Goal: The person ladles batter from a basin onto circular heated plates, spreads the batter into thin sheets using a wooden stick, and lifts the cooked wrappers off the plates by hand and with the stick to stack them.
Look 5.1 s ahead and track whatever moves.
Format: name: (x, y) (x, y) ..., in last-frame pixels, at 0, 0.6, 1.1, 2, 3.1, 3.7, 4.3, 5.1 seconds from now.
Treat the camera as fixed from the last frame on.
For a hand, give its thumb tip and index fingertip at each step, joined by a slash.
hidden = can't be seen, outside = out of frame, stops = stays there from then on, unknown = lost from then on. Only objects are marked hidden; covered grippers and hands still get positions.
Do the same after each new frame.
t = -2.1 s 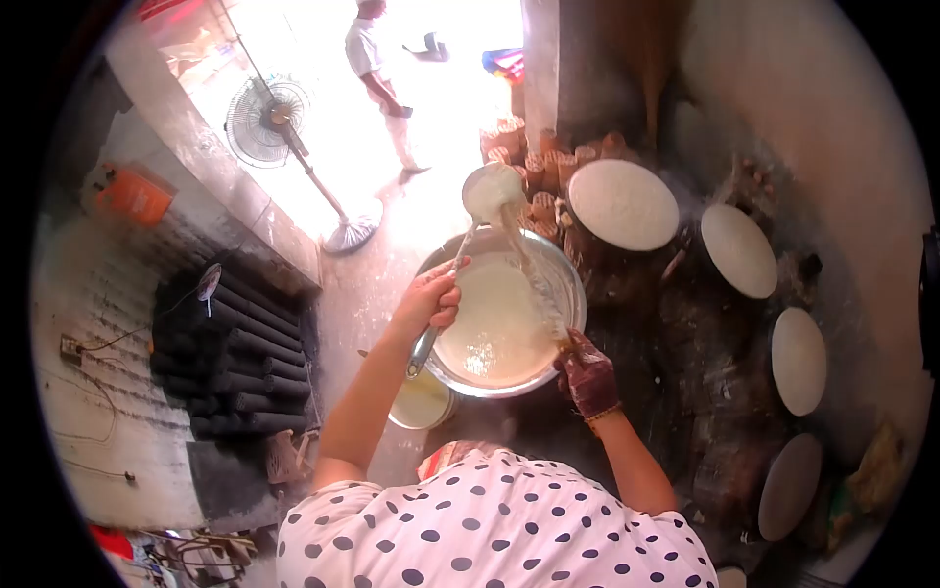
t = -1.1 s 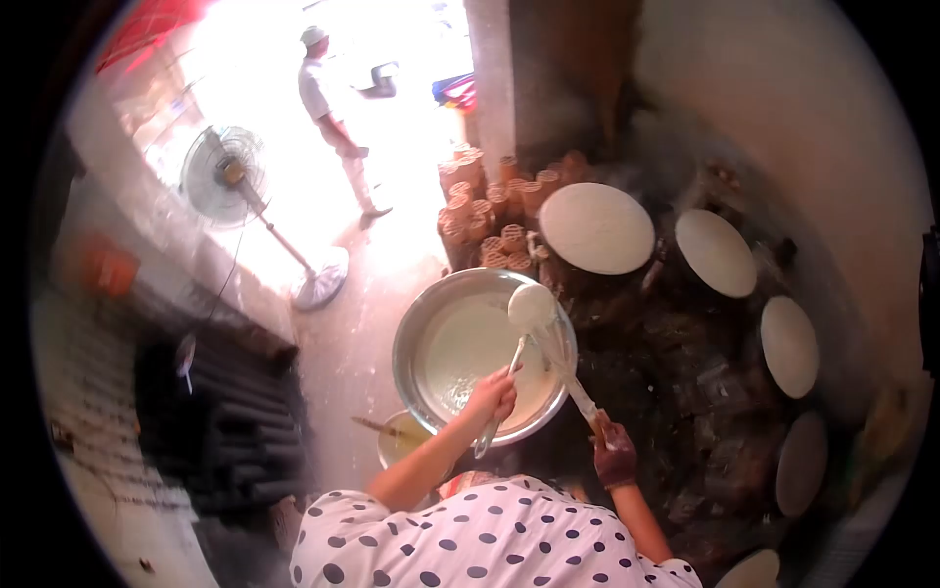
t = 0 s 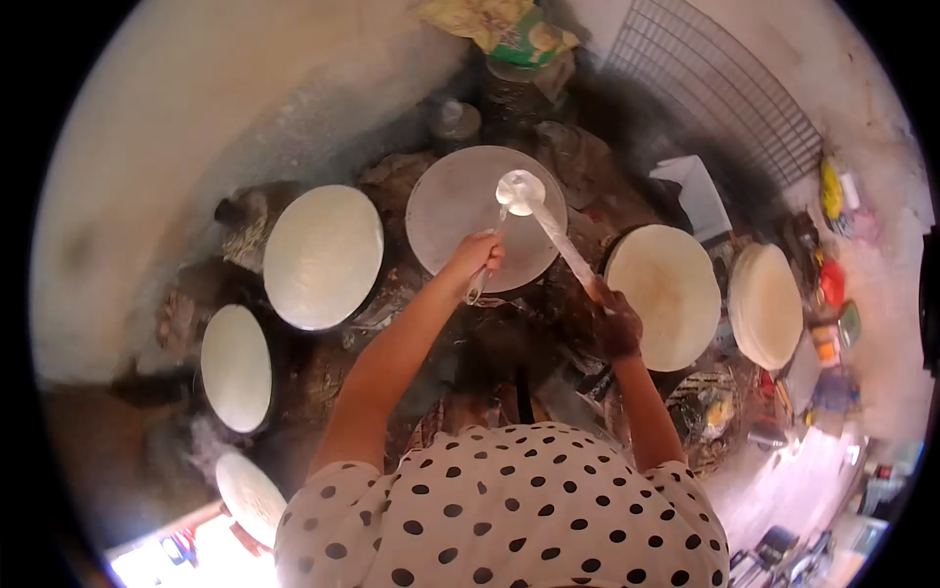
metal ladle: (501, 223) (484, 179) (392, 197) (378, 285) (377, 306) (367, 304) (375, 334) (358, 382)
long flat wooden stick: (564, 247) (535, 231) (528, 226) (494, 191) (508, 193) (489, 208) (485, 221) (440, 255)
left hand: (501, 234)/(498, 242) (474, 200)/(479, 180) (381, 226)/(390, 209) (371, 317)/(380, 304) (384, 343)/(383, 326) (377, 336)/(372, 320) (389, 366)/(380, 351) (366, 414)/(361, 394)
right hand: (599, 308)/(600, 284) (528, 275)/(540, 263) (524, 260)/(532, 254) (512, 226)/(516, 217) (531, 221)/(536, 213) (528, 216)/(525, 211) (532, 225)/(524, 212) (468, 305)/(470, 313)

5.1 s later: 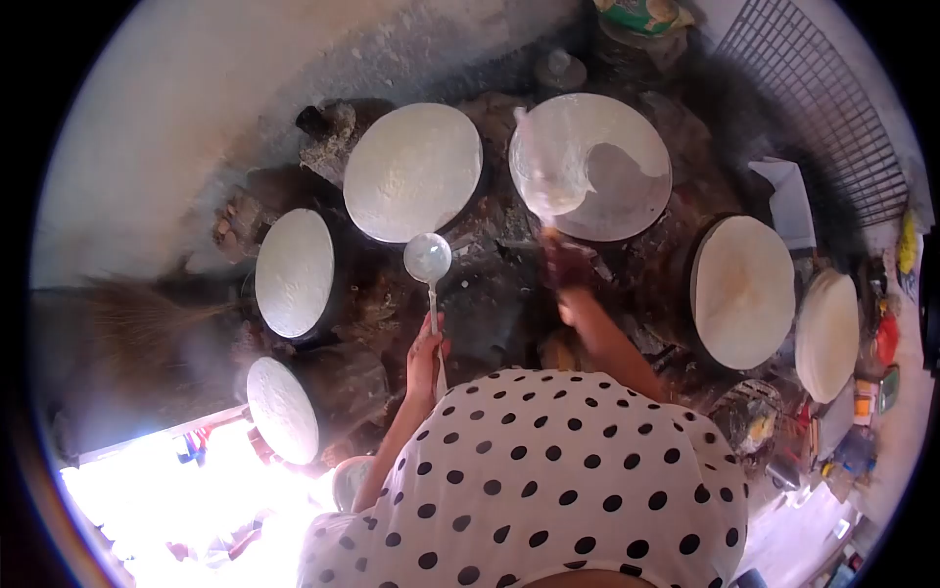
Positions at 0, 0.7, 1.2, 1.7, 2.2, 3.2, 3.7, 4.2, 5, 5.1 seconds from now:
metal ladle: (432, 301) (385, 324) (418, 297) (465, 264) (474, 260) (516, 247) (550, 200) (526, 262) (593, 335) (588, 342)
long flat wooden stick: (540, 191) (581, 239) (609, 237) (641, 226) (646, 222) (624, 206) (596, 202) (599, 206) (684, 296) (682, 289)
left hand: (434, 337)/(431, 315) (386, 360)/(388, 335) (417, 334)/(420, 311) (464, 306)/(468, 283) (473, 299)/(478, 278) (507, 265)/(514, 260) (549, 207)/(560, 212) (517, 281)/(530, 274) (571, 373)/(582, 359) (570, 373)/(580, 360)
right hand: (560, 247)/(559, 256) (576, 283)/(573, 292) (611, 285)/(609, 285) (651, 269)/(646, 275) (636, 251)/(647, 242) (639, 240)/(639, 230) (609, 257)/(606, 246) (624, 237)/(626, 226) (694, 329)/(713, 314) (702, 326)/(716, 315)

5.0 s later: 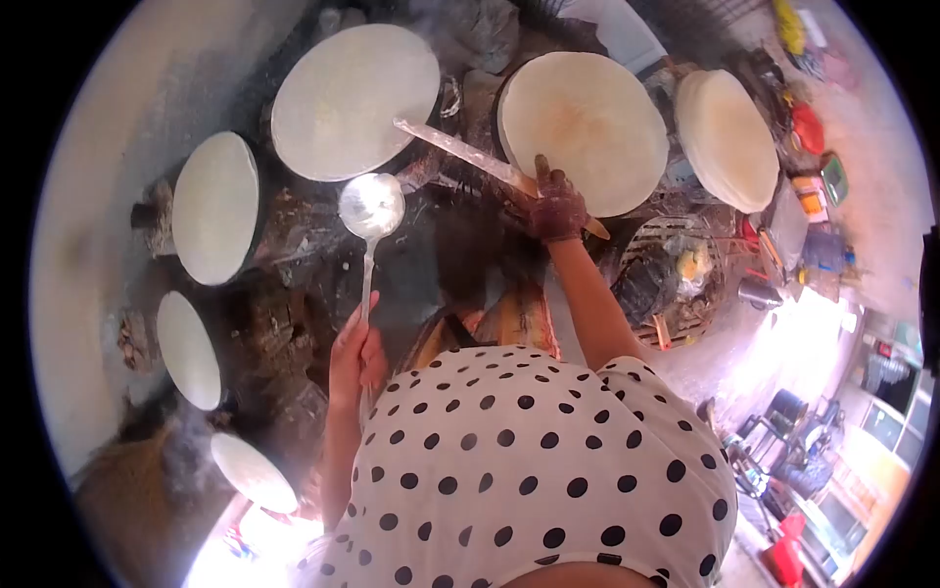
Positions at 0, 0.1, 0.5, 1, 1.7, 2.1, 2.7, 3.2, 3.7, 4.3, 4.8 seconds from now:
metal ladle: (367, 272) (380, 278) (401, 285) (466, 240) (485, 311) (419, 514) (382, 488) (394, 477) outside outside (389, 576)
long flat wooden stick: (496, 169) (498, 163) (570, 76) (843, 146) (567, 355) (389, 439) (395, 487) (413, 477) (413, 553) (403, 554) (391, 530)
thin round wrapper with browned centre: (583, 132) (583, 132) (601, 120) (738, 112) (736, 140) stops
left hand: (359, 323)/(374, 300) (373, 320)/(386, 299) (401, 321)/(410, 300) (460, 282)/(471, 262) (488, 368)/(496, 337) (443, 519)/(434, 509) (390, 492)/(391, 487) (404, 483)/(403, 478) outside/(417, 584) outside/(421, 585) (407, 580)/(398, 570)
right hand: (528, 197)/(543, 170) (544, 189)/(555, 170) (616, 127)/(624, 125) (804, 158)/(805, 166) (738, 205)/(741, 207) (443, 436)/(443, 433) (401, 490)/(398, 485) (419, 480)/(412, 475) (438, 538)/(420, 540) (414, 538)/(407, 538) (421, 516)/(401, 525)

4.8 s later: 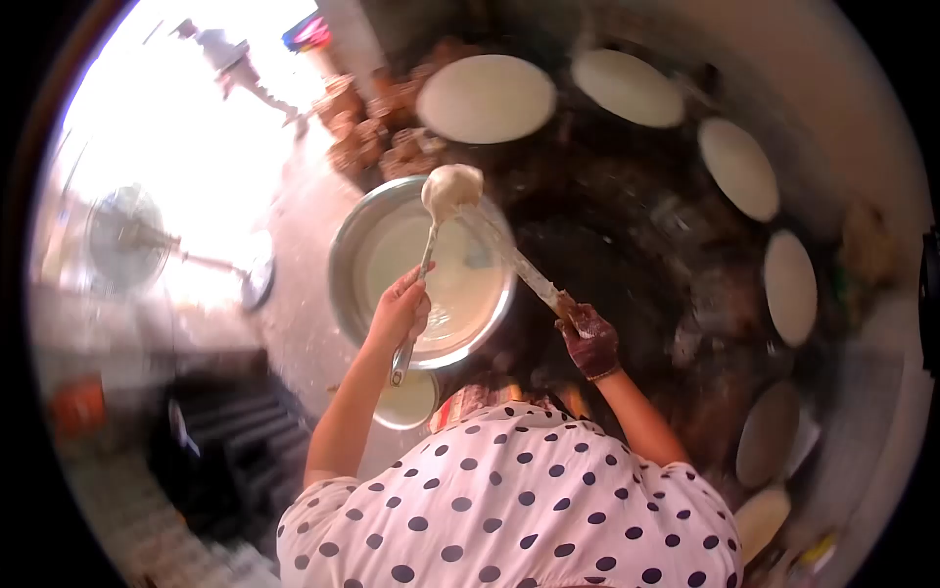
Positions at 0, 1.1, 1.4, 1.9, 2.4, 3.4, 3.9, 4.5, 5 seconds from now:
metal ladle: (430, 247) (781, 449) (787, 441) (802, 418) (820, 372) (798, 364) (823, 378) (794, 362) (783, 356)
long flat wooden stick: (529, 273) (745, 486) (750, 460) (755, 455) (754, 458) (778, 437) (770, 427) (773, 429) (763, 419)
left hand: (426, 277)/(437, 264) (777, 450)/(773, 452) (784, 436)/(784, 435) (799, 417)/(798, 417) (818, 367)/(814, 373) (794, 359)/(790, 363) (814, 377)/(811, 382) (790, 358)/(785, 360) (778, 357)/(774, 359)
right hand: (561, 320)/(561, 295) (718, 505)/(727, 506) (732, 456)/(735, 462) (747, 439)/(743, 448) (750, 446)/(744, 451) (762, 456)/(763, 453) (754, 444)/(754, 444) (761, 452)/(762, 452) (751, 450)/(755, 447)

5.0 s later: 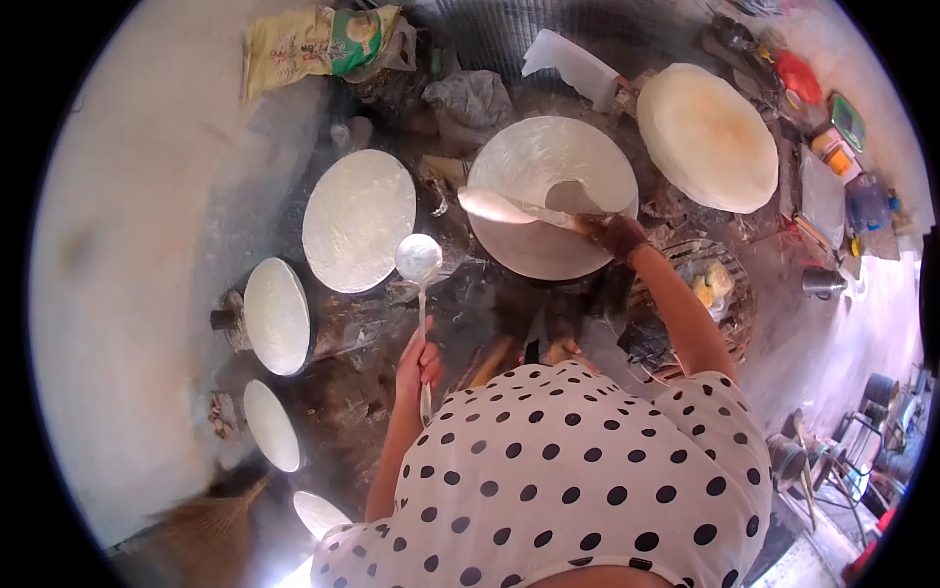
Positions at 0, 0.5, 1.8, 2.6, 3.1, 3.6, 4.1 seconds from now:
metal ladle: (421, 306) (435, 346) (378, 386) (434, 351) (447, 337) (445, 338) (483, 271)
long flat wooden stick: (540, 215) (558, 194) (557, 269) (565, 275) (603, 242) (600, 250) (588, 264)
left hand: (421, 336)/(431, 321) (435, 375)/(443, 360) (372, 412)/(384, 399) (422, 381)/(437, 366) (435, 372)/(451, 354) (434, 374)/(448, 358) (482, 286)/(490, 283)
right hand: (589, 225)/(585, 208) (606, 227)/(603, 213) (552, 306)/(557, 307) (587, 308)/(597, 310) (616, 283)/(621, 262) (597, 288)/(604, 270) (606, 308)/(609, 292)

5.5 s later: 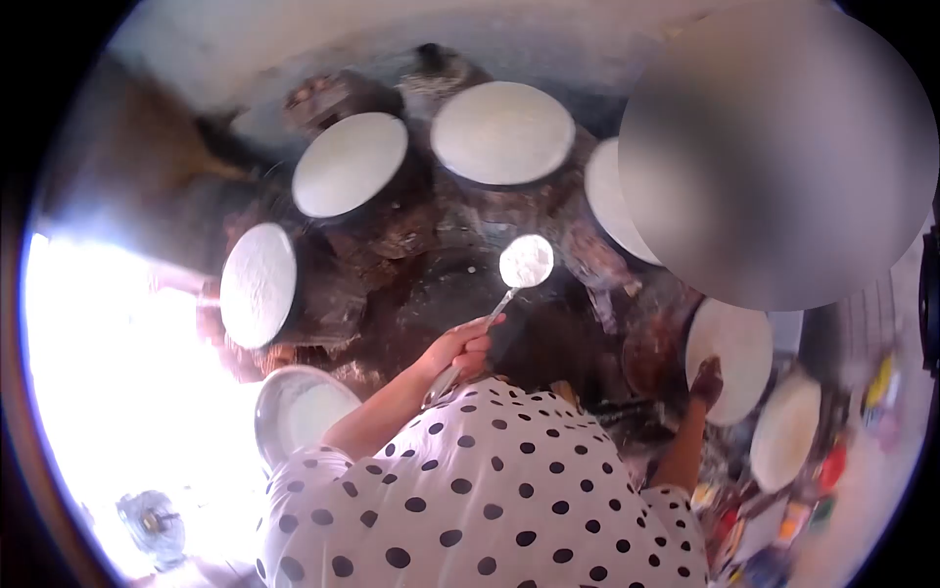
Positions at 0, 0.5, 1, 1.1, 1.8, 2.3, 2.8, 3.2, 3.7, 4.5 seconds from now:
metal ladle: (501, 304) (365, 274) (311, 354) (318, 368) (376, 433) (379, 431) (361, 432) hidden hidden hidden
long flat wooden stick: hidden (575, 195) (425, 174) (409, 179) (375, 275) (589, 182) (602, 150) (631, 145) (663, 180) (645, 202)
thin round pale wrapper: (502, 132) (502, 132) (502, 132) (502, 132) (502, 132) (502, 132) (502, 132) (502, 132) (502, 132) (516, 108)
left hand: (483, 326)/(503, 322) (368, 308)/(375, 292) (331, 373)/(328, 361) (333, 383)/(330, 371) (393, 430)/(396, 430) (393, 434)/(388, 435) (367, 424)/(372, 427) (356, 416)/(347, 416) (457, 200)/(456, 182) (528, 126)/(543, 106)
right hand: (708, 363)/(713, 361) (568, 230)/(574, 240) (453, 208)/(465, 213) (437, 210)/(451, 217) (431, 299)/(438, 297) (569, 214)/(575, 219) (581, 165)/(586, 173) (607, 158)/(606, 167) (629, 156)/(625, 163) (612, 184)/(609, 185)

